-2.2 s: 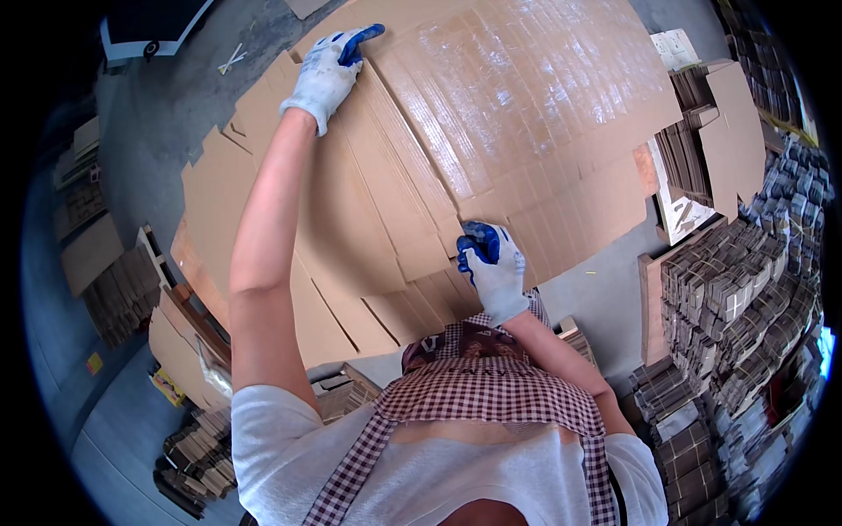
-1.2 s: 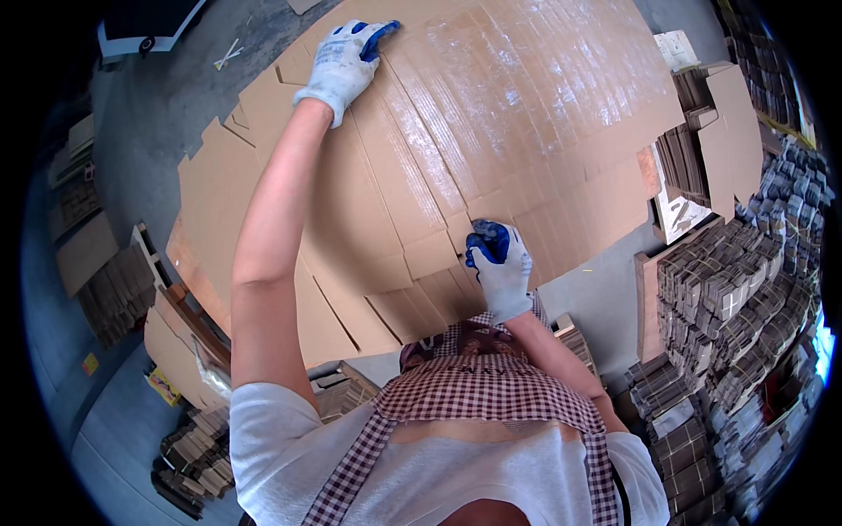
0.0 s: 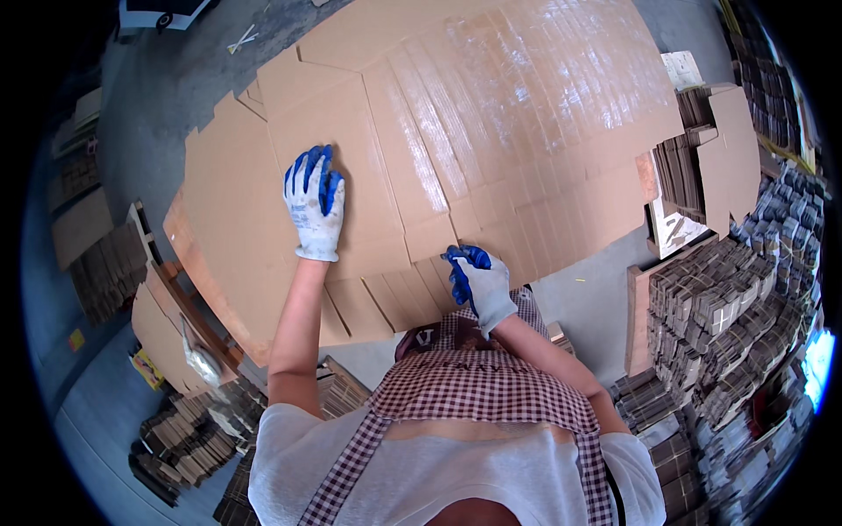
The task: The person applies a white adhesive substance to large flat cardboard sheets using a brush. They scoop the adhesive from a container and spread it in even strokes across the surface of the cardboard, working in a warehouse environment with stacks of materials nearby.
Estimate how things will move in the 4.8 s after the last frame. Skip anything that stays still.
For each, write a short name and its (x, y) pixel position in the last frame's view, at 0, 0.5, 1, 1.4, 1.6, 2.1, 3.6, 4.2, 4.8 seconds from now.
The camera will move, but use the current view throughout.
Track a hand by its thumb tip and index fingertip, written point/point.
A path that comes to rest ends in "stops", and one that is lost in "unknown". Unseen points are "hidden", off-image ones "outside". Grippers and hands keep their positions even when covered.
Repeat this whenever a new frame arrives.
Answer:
large flat cardboard sheet: (283, 217) (285, 220) (288, 217) (290, 220) (292, 219) (295, 222) (312, 216) (310, 212) (307, 225)
left hand: (339, 178)/(330, 151) (356, 188)/(347, 157) (352, 190)/(335, 157) (350, 191)/(326, 160) (379, 216)/(341, 170) (413, 264)/(386, 209) (432, 257)/(433, 226) (433, 252)/(434, 224) (423, 242)/(419, 222)
right hand: (454, 256)/(449, 254) (456, 252)/(450, 251) (460, 247)/(454, 250) (457, 253)/(448, 230) (460, 253)/(449, 229) (465, 252)/(451, 228) (466, 250)/(452, 229) (464, 250)/(451, 227) (452, 270)/(452, 243)

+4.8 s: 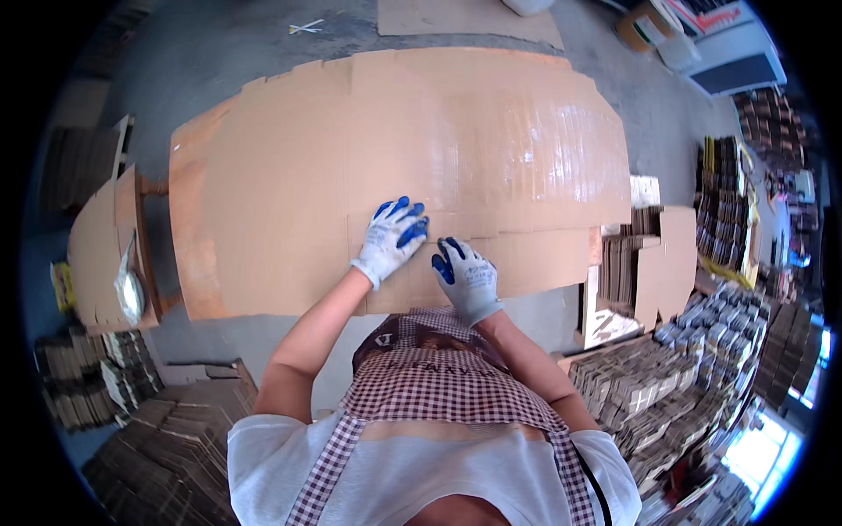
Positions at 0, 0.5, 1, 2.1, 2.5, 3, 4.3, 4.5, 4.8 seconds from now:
glue brush: (128, 263) (128, 263) (128, 263) (119, 255) (133, 281) (138, 281) (506, 235) (537, 240) (493, 217)
left hand: (422, 235)/(423, 220) (287, 319)/(286, 309) (204, 331)/(205, 321) (158, 306)/(161, 306) (155, 308)/(152, 312) (160, 318)/(159, 316) (384, 195)/(385, 171) (409, 170)/(408, 143) (414, 173)/(411, 147)
right hand: (438, 263)/(444, 243) (329, 304)/(321, 286) (158, 247)/(159, 251) (115, 251)/(117, 247) (131, 288)/(128, 276) (128, 280)/(133, 275) (510, 253)/(516, 232) (539, 250)/(548, 234) (491, 221)/(500, 207)

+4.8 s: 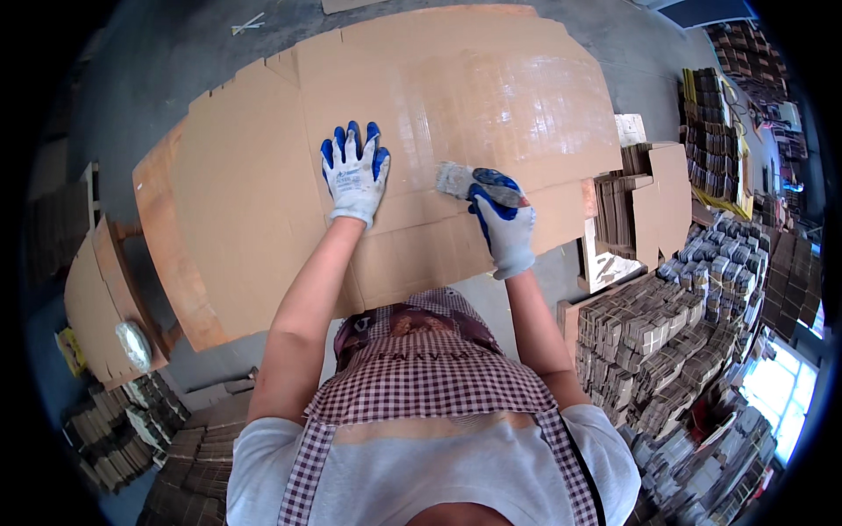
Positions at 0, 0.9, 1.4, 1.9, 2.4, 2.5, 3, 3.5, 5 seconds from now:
glue brush: (476, 187) (454, 183) (463, 164) (450, 145) (434, 122) (437, 116) (444, 103) (439, 87) (438, 74)
right hand: (475, 194)/(483, 177) (451, 194)/(459, 173) (444, 174)/(452, 150) (436, 154)/(443, 129) (421, 129)/(428, 108) (424, 124)/(431, 103) (429, 106)/(438, 90) (431, 88)/(439, 69) (423, 62)/(439, 54)

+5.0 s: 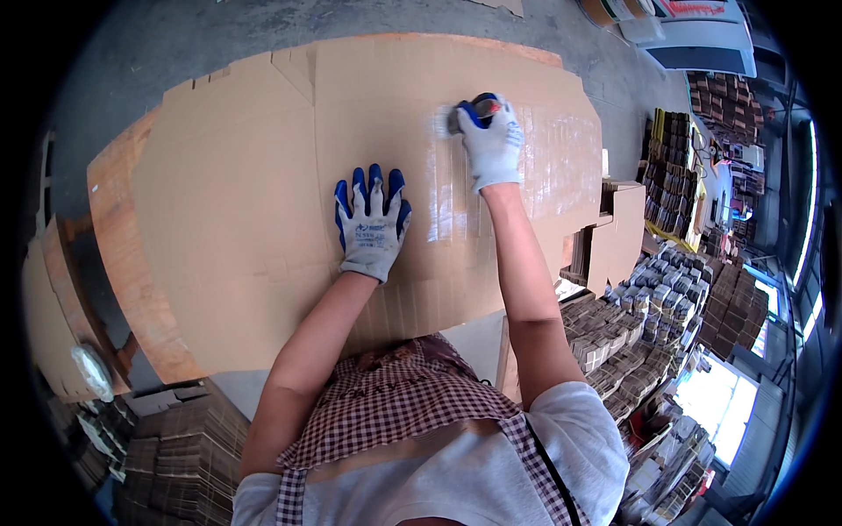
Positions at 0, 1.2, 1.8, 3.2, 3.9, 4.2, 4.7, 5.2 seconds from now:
glue brush: (463, 117) (488, 180) (474, 211) (458, 207) (458, 161) (465, 131) (492, 214) (461, 262)
right hand: (462, 110)/(479, 104) (485, 174)/(492, 172) (465, 212)/(477, 204) (445, 215)/(460, 197) (446, 165)/(462, 146) (452, 138)/(464, 124) (486, 224)/(497, 202) (461, 269)/(474, 252)

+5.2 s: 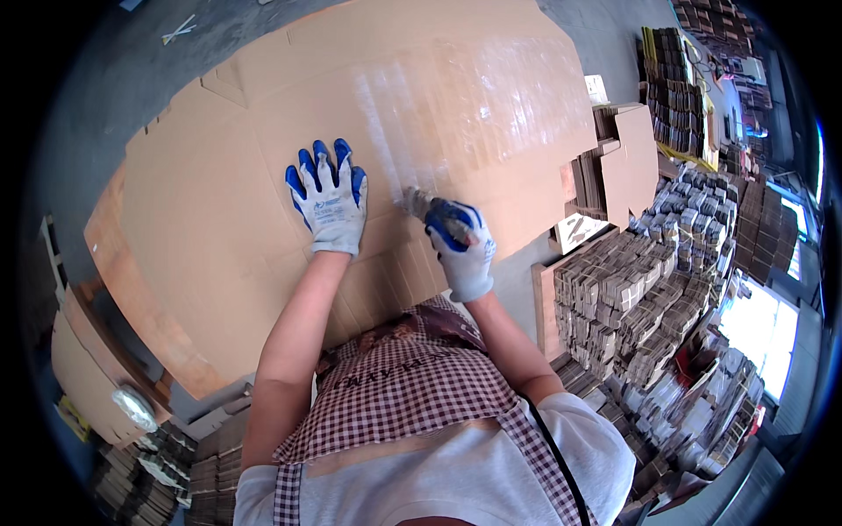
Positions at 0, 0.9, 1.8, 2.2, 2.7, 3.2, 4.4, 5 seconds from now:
glue brush: (435, 216) (452, 205) (498, 136) (493, 117) (482, 101) (450, 90) (479, 133) (475, 163)
right hand: (438, 224)/(447, 203) (465, 230)/(452, 211) (499, 164)/(489, 144) (498, 140)/(490, 121) (478, 107)/(483, 93) (448, 89)/(457, 79) (463, 144)/(469, 128) (507, 173)/(499, 152)

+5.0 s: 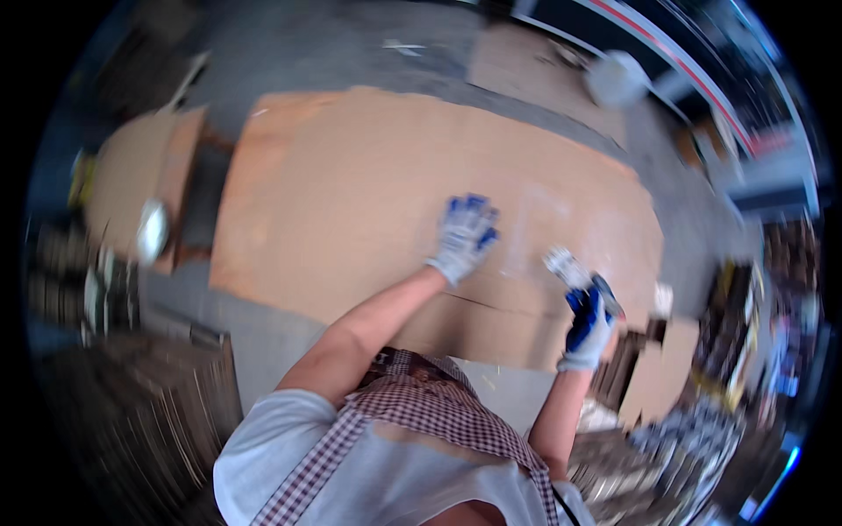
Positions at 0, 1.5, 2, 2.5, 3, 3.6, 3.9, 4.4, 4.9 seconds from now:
glue brush: (579, 279) (209, 250) (176, 325) (130, 301) (83, 317) (65, 287) (64, 279) (61, 240) (67, 211)
foil-lined bowl of white adhesive: (153, 230) (140, 253) (174, 369) (135, 373) (87, 337) (60, 308) (58, 287) (50, 246) (55, 208)
left hand: (493, 242)/(495, 216) (167, 263)/(170, 260) (217, 386)/(214, 386) (174, 393)/(173, 389) (120, 358)/(120, 356) (82, 322)/(83, 320) (77, 303)/(77, 302) (65, 261)/(66, 259) (67, 221)/(68, 220)
right hand: (596, 293)/(596, 280) (216, 238)/(217, 233) (171, 308)/(174, 311) (127, 294)/(129, 289) (83, 316)/(83, 312) (65, 288)/(64, 282) (65, 282)/(64, 275) (60, 244)/(61, 235) (65, 216)/(68, 208)

